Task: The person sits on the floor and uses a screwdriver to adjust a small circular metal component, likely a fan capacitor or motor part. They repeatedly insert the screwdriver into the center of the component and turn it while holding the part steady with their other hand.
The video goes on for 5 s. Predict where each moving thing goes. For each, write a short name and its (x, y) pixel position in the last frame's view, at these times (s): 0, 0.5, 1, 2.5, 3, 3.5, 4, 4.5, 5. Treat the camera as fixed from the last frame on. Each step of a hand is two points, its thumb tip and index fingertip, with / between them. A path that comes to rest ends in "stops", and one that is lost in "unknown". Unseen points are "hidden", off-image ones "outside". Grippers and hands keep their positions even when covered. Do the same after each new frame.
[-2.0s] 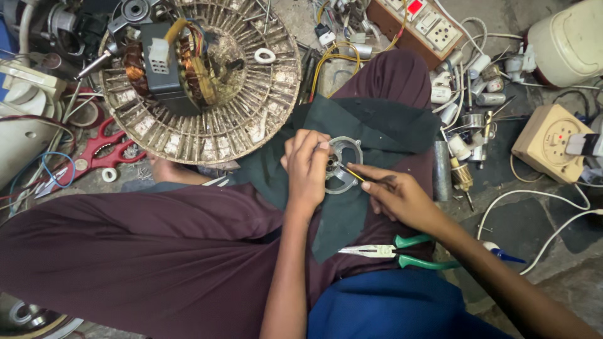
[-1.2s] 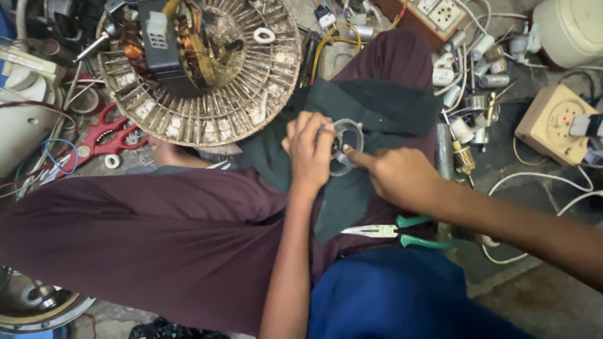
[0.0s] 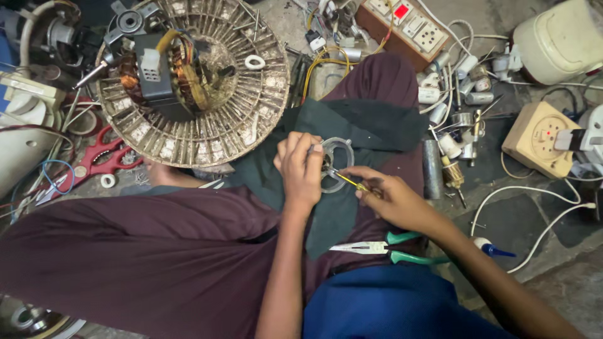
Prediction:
left hand: (319, 148)/(319, 146) (319, 148)/(319, 148) (318, 149)/(319, 146) (316, 142)/(317, 133) (315, 143)/(316, 134) (322, 146)/(319, 148) (319, 142)/(317, 144) stops
right hand: (354, 196)/(339, 173) (357, 193)/(343, 172) (355, 186)/(341, 175) (355, 190)/(345, 172) (352, 189)/(343, 172) (352, 172)/(343, 171) (357, 185)/(344, 177) stops

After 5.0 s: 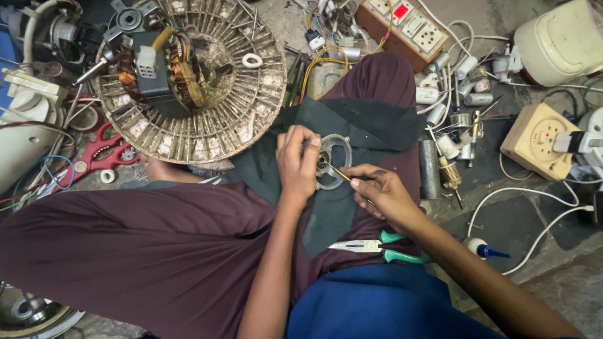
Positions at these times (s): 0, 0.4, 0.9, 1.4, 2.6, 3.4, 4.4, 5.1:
round metal motor bracket: (330, 162) (330, 162) (332, 164) (329, 162) (328, 159) (330, 160) (329, 164) (319, 154)
yellow-handled screwdriver: (354, 185) (354, 182) (350, 173) (350, 186) (360, 181) hidden (352, 169) (375, 212)
left hand: (316, 139)/(315, 142) (317, 139)/(317, 143) (320, 143)/(317, 146) (314, 140)/(315, 139) (309, 136)/(309, 140) (314, 136)/(321, 136) (303, 129)/(314, 145) (283, 117)/(312, 134)
right hand: (353, 183)/(341, 172) (350, 182)/(339, 173) (348, 172)/(342, 169) (351, 186)/(339, 175) (362, 185)/(349, 173) (342, 175)/(338, 165) (346, 175)/(345, 164) (378, 169)/(379, 158)

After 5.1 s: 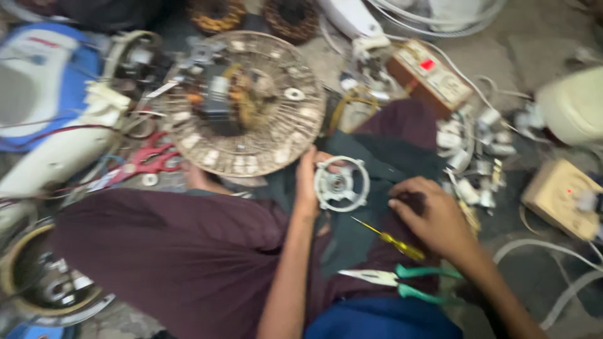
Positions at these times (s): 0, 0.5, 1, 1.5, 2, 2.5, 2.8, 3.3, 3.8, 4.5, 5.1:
round metal motor bracket: (341, 184) (338, 186) (347, 194) (344, 194) (344, 194) (344, 194) (344, 194) (344, 194) (344, 194) (350, 199) (351, 199)
small white felt strip: hidden hidden (279, 147) (313, 146) (345, 158) (346, 160) (344, 153) (389, 176) (368, 190) (348, 194) (347, 193)
left hand: (311, 148)/(335, 166) (321, 153)/(337, 163) (342, 161)/(335, 149) (335, 153)/(333, 141) (346, 166)/(343, 153) (349, 164)/(348, 161) (335, 151)/(338, 148) (281, 153)/(274, 147) (285, 162)/(277, 141) (339, 196)/(340, 173) (344, 194)/(337, 177)
right hand: (394, 204)/(395, 194) (288, 140)/(277, 131) (287, 152)/(278, 141) (321, 144)/(317, 133) (358, 158)/(356, 150) (351, 162)/(352, 153) (354, 151)/(355, 146) (400, 181)/(398, 174) (374, 200)/(375, 196) (355, 201)/(358, 194) (392, 237)/(404, 227)

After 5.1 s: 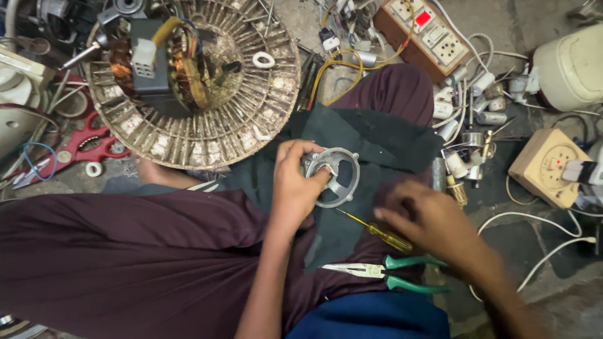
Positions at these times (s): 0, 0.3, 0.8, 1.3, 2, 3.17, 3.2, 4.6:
yellow-handled screwdriver: (377, 231) (385, 226) (369, 192) (363, 194) (356, 194) (366, 188) (367, 187) (345, 178)
left hand: (325, 170)/(317, 151) (326, 171)/(318, 152) (331, 160)/(320, 151) (330, 159)/(318, 151) (329, 158)/(318, 151) (324, 149)/(317, 154) (324, 149)/(317, 154) (332, 149)/(318, 154)
right hand: (378, 218)/(391, 206) (392, 243)/(390, 230) (388, 203)/(377, 180) (386, 205)/(375, 180) (386, 205)/(371, 181) (391, 198)/(383, 179) (391, 198)/(383, 179) (362, 183)/(357, 171)

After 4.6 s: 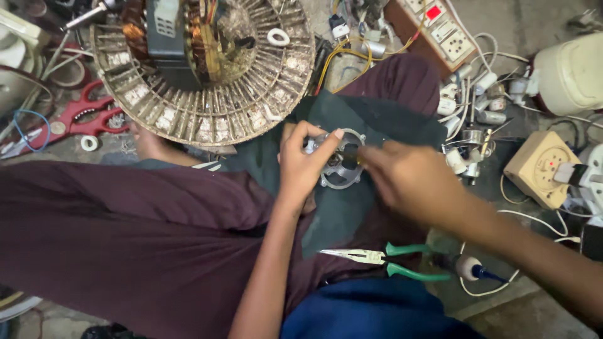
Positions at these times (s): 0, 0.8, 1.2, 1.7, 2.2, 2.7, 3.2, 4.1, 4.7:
round metal motor bracket: (339, 159) (346, 160) (350, 161) (347, 151) (347, 151) (347, 151) (356, 147) (345, 156) (350, 161)
yellow-handled screwdriver: (363, 158) (356, 164) (392, 158) (380, 162) (445, 107) (422, 166) (365, 179) (362, 155) (376, 188)
left hand: (339, 135)/(324, 139) (338, 138)/(327, 137) (350, 156)/(340, 142) (364, 170)/(359, 166) (394, 194)/(385, 201) (357, 161)/(355, 155) (350, 185)/(349, 179) (340, 167)/(334, 139) (340, 169)/(334, 141)
right hand: (368, 171)/(364, 158) (345, 172)/(358, 164) (377, 172)/(380, 166) (378, 171)/(379, 160) (426, 102)/(421, 106) (413, 177)/(412, 173) (353, 188)/(352, 180) (345, 161)/(344, 162) (375, 200)/(375, 171)

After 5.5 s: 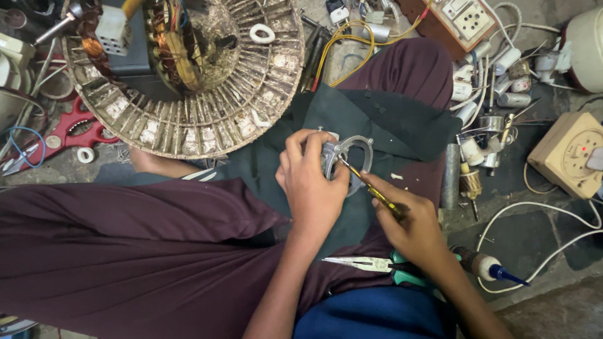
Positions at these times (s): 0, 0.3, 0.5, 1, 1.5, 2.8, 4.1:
right hand: (377, 204)/(368, 174) (378, 206)/(367, 174) (377, 204)/(367, 173) (377, 204)/(366, 174) (375, 196)/(363, 170) (376, 193)/(371, 174) (377, 191)/(367, 165)

